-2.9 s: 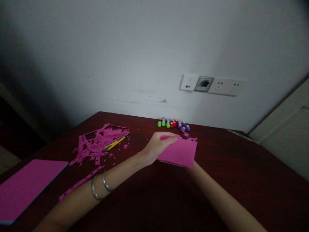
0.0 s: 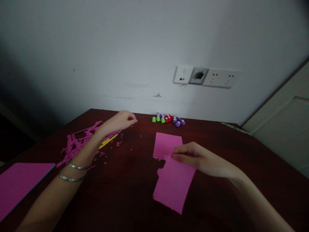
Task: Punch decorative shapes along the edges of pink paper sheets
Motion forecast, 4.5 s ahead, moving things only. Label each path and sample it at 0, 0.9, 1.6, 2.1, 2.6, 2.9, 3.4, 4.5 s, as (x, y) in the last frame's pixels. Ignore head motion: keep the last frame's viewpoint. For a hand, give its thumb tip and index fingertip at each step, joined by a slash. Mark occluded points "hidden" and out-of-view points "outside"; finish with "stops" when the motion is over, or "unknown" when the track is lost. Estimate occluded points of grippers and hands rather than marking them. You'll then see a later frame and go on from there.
small pink paper sheet: (174, 183) (178, 188) (178, 192) (178, 185) (176, 188) (177, 190) (178, 173) (177, 172)
right hand: (174, 158)/(175, 169) (173, 158)/(175, 169) (174, 158)/(175, 171) (172, 161)/(176, 168) (173, 163)/(174, 167) (174, 159)/(177, 165) (175, 156)/(174, 157) (175, 165)/(172, 161)

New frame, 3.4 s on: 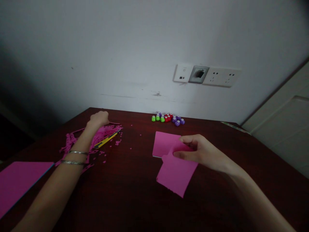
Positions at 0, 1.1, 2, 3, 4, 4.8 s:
small pink paper sheet: (177, 172) (177, 169) (179, 178) (178, 168) (161, 146) (164, 146)
right hand: (174, 155)/(174, 156) (175, 165)/(171, 160) (172, 176)/(171, 176) (176, 155)/(174, 157) (186, 144)/(182, 143) (178, 152)/(180, 156)

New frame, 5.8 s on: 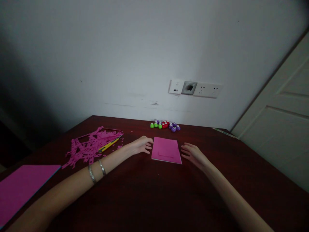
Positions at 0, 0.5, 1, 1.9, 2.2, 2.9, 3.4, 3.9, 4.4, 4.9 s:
left hand: (154, 142)/(151, 142) (154, 144)/(153, 144) (153, 143)/(152, 144) (143, 131)/(142, 129) (143, 131)/(142, 129) (142, 131)/(142, 129) (142, 131)/(142, 128) (142, 131)/(142, 128) (153, 127)/(149, 123) (153, 127)/(151, 123)
right hand: (182, 146)/(183, 142) (180, 145)/(182, 141) (178, 146)/(179, 142) (184, 138)/(183, 136) stops

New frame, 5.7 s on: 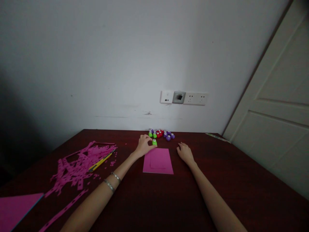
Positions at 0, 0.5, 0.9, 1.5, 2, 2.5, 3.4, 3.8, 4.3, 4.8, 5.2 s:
green craft punch: (154, 142) (156, 145) (158, 147) (164, 145) (168, 151) (169, 151) (169, 150) (169, 150) stops
left hand: (156, 146)/(153, 142) (157, 149)/(155, 145) (157, 150)/(157, 147) (156, 150)/(154, 147) (155, 156)/(152, 152) (155, 159)/(152, 150) (155, 152)/(153, 152) stops
right hand: (179, 148)/(178, 144) (160, 146)/(161, 149) (156, 149)/(159, 151) (164, 148)/(166, 149) (168, 153)/(170, 153) (169, 153)/(170, 153) (169, 153)/(170, 153) (169, 153)/(170, 152) stops

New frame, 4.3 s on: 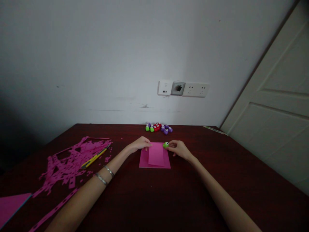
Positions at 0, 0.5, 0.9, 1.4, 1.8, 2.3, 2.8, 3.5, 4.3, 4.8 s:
left hand: (153, 145)/(150, 149) (153, 146)/(150, 149) (152, 146)/(150, 149) (154, 149)/(152, 151) (164, 163)/(158, 147) stops
right hand: (166, 148)/(167, 147) (165, 149)/(166, 147) (165, 150)/(165, 148) (165, 151)/(164, 149) (165, 152)/(165, 150) (165, 152)/(164, 151) (165, 152)/(165, 151) (165, 143)/(172, 151) (162, 149)/(169, 153) (163, 150)/(168, 154)

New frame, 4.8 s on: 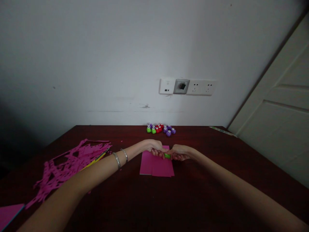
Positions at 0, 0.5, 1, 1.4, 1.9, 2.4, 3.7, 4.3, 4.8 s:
green craft punch: (167, 155) (167, 156) (167, 156) (167, 155) (167, 155) (167, 155) (178, 150) stops
left hand: (172, 152)/(164, 159) (172, 154)/(163, 159) (167, 154)/(161, 154) (161, 166)/(160, 159) (161, 165)/(160, 159) (161, 165)/(160, 159) (158, 157)/(159, 157) (149, 133)/(146, 129) (150, 133)/(147, 131)
right hand: (165, 155)/(171, 159) (164, 154)/(172, 158) (164, 153)/(174, 160) (166, 153)/(171, 159) (168, 158)/(168, 153) (169, 158)/(167, 153) (186, 149)/(183, 148) stops

